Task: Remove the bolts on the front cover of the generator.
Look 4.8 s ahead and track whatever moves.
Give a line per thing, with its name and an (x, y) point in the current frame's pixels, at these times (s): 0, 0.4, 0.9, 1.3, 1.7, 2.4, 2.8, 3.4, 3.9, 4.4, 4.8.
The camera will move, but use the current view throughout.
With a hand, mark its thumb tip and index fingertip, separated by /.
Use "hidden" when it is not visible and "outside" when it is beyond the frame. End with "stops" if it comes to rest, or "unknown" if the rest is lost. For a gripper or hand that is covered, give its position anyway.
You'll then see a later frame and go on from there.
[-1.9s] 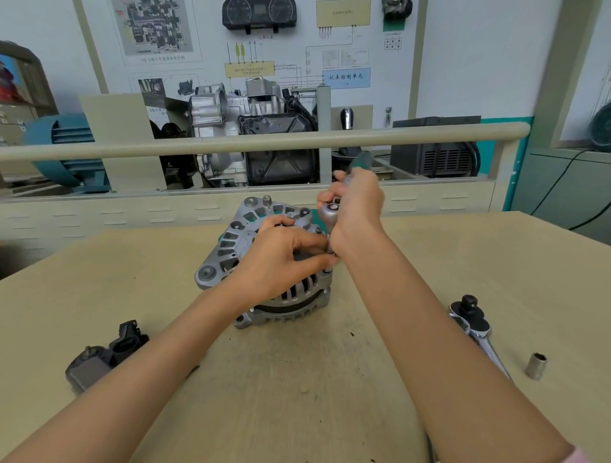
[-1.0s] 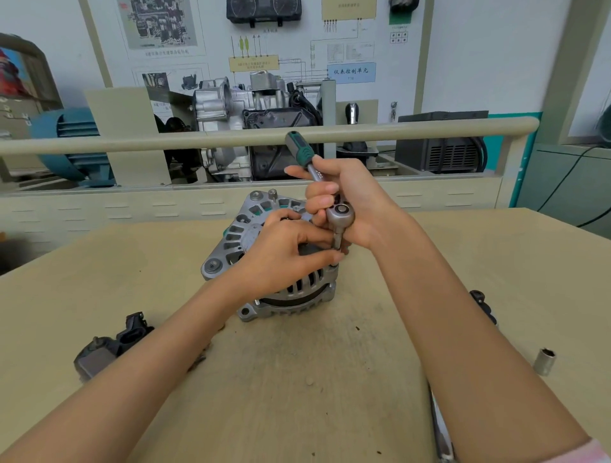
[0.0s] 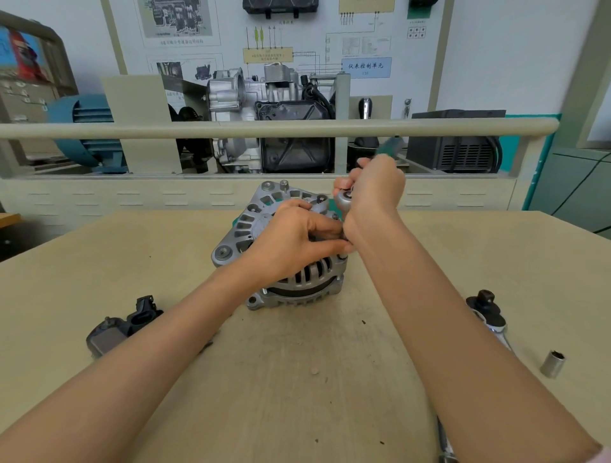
green-handled ratchet wrench with socket: (363, 179) (336, 173) (332, 174) (347, 173) (359, 175) (367, 177) (325, 177) (351, 173) (370, 174) (333, 172) (329, 173)
right hand: (365, 165)/(351, 159) (333, 153)/(311, 158) (322, 153)/(301, 163) (347, 155)/(329, 157) (361, 157)/(342, 155) (370, 161)/(354, 157) (310, 153)/(287, 167) (350, 153)/(333, 154) (376, 156)/(359, 152) (323, 148)/(294, 158) (316, 148)/(288, 161)

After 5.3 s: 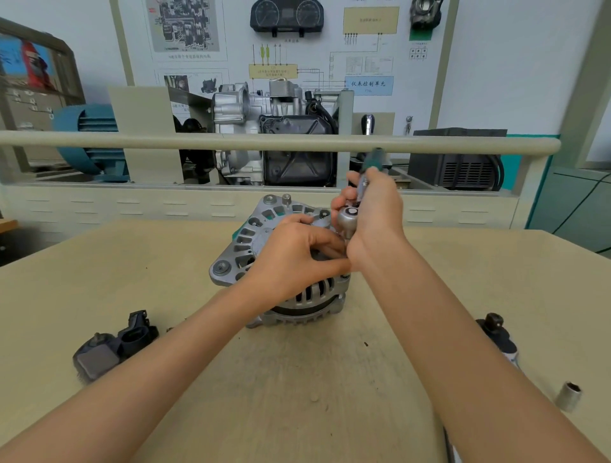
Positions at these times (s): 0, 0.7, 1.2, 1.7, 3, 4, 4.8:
green-handled ratchet wrench with socket: (359, 193) (371, 170) (408, 167) (404, 184) (360, 193) (386, 195) (385, 195)
left hand: (357, 263)/(355, 261) (354, 250)/(368, 233) (357, 275)/(360, 262) (360, 273)/(360, 261) (350, 263)/(340, 269) (351, 259)/(343, 270) (356, 255)/(347, 261)
right hand: (362, 172)/(343, 172) (368, 143)/(343, 140) (408, 142)/(395, 138) (404, 167)/(393, 162) (363, 168)/(342, 170) (405, 177)/(381, 176) (398, 177)/(378, 172)

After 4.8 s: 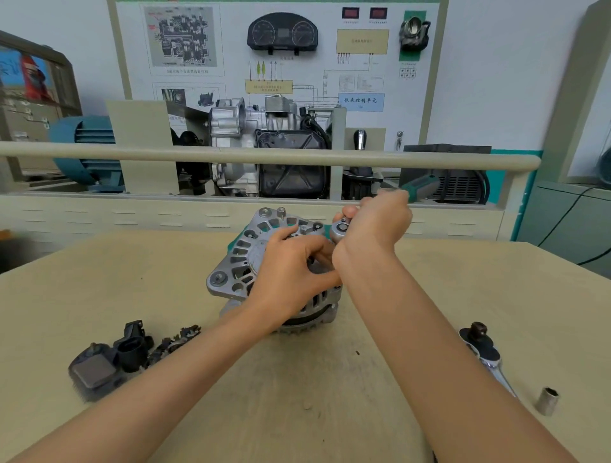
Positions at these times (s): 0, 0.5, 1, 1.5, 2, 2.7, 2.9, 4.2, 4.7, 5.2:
green-handled ratchet wrench with socket: (374, 209) (393, 210) (415, 185) (427, 186) (419, 191) (417, 196) (418, 196) (413, 209) stops
silver generator (alternator): (280, 270) (280, 270) (280, 270) (280, 270) (280, 271) (293, 267) (293, 267) (296, 267) (289, 269) (283, 272)
left hand: (347, 267)/(339, 272) (342, 260)/(334, 271) (344, 282)/(350, 269) (347, 278)/(348, 269) (341, 278)/(350, 272) (363, 281)/(356, 281) (363, 281)/(348, 279) (369, 284)/(364, 278) (372, 280)/(344, 277) (354, 281)/(348, 275)
right hand: (387, 193)/(368, 188) (396, 191)/(374, 191) (439, 159)/(417, 160) (442, 170)/(438, 163) (432, 174)/(432, 171) (428, 182)/(431, 175) (427, 184)/(431, 178) (417, 198)/(425, 187) (417, 197)/(427, 188) (411, 203)/(428, 193)

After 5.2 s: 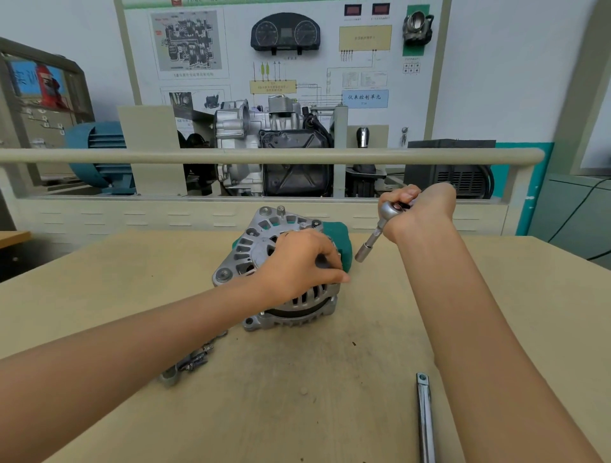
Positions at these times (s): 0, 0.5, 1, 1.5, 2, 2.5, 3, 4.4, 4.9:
green-handled ratchet wrench with socket: (401, 206) (398, 207) (404, 207) (407, 207) (407, 207) (410, 208) (410, 208) (407, 210) (377, 211)
long silver bolt: hidden hidden hidden hidden hidden hidden hidden (194, 304) (165, 323)
left hand: (349, 275)/(343, 269) (347, 271)/(331, 260) (362, 263)/(326, 259) (361, 262)/(323, 265) (353, 256)/(322, 264) (351, 263)/(333, 260) (356, 263)/(328, 265) (216, 268)/(207, 283) unknown
right hand: (403, 199)/(418, 190) (403, 202)/(418, 192) (415, 195)/(423, 192) (418, 194)/(422, 190) (419, 195)/(426, 191) (420, 196)/(431, 193) (421, 198)/(431, 195) (430, 204)/(427, 198) unknown

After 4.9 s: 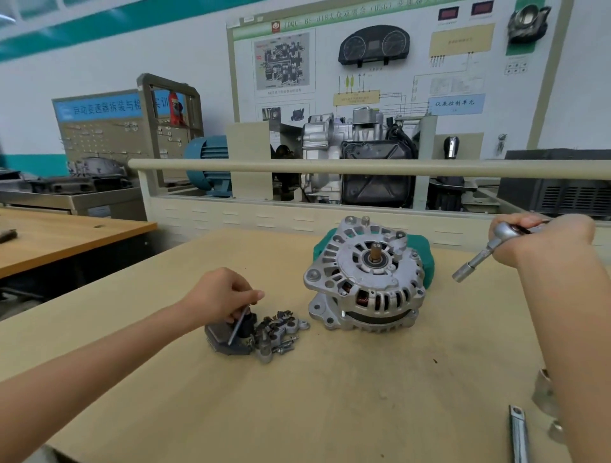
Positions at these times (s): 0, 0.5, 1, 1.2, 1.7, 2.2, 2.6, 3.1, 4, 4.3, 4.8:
green-handled ratchet wrench with socket: (473, 229) (440, 227) (408, 226) (411, 226) (409, 234) (393, 233) (417, 241) (381, 233) (435, 252) (401, 241) (371, 234)
long silver bolt: (266, 310) (242, 321) stops

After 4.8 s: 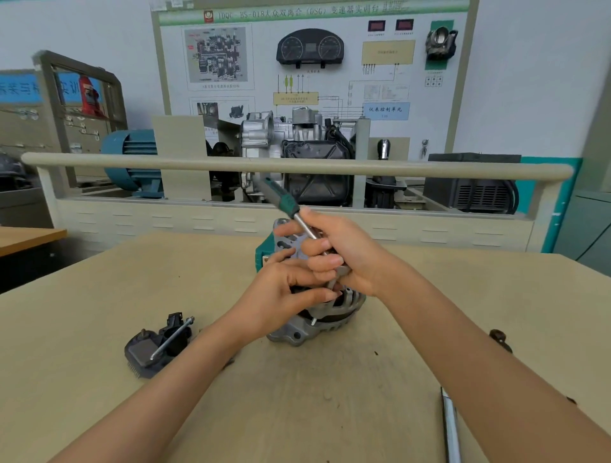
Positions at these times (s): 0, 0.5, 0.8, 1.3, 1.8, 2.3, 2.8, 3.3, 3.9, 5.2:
green-handled ratchet wrench with socket: (310, 232) (358, 239) (316, 232) (322, 233) (327, 231) (321, 234) (359, 240) (298, 230) (342, 234) (286, 222)
left hand: (331, 290)/(341, 281) (335, 291)/(336, 282) (334, 290)/(341, 287) (337, 294)/(344, 289) (336, 293)/(340, 287) (338, 297)/(334, 293) (340, 297)/(342, 281) (331, 288)/(339, 284) (337, 291)/(340, 291) (324, 293)/(330, 307)
right hand: (297, 208)/(273, 230) (362, 228)/(344, 229) (303, 217)/(295, 236) (313, 210)/(305, 228) (320, 211)/(323, 229) (317, 208)/(301, 227) (357, 221)/(345, 226) (265, 239)/(293, 243) (329, 216)/(329, 224) (260, 210)/(287, 241)

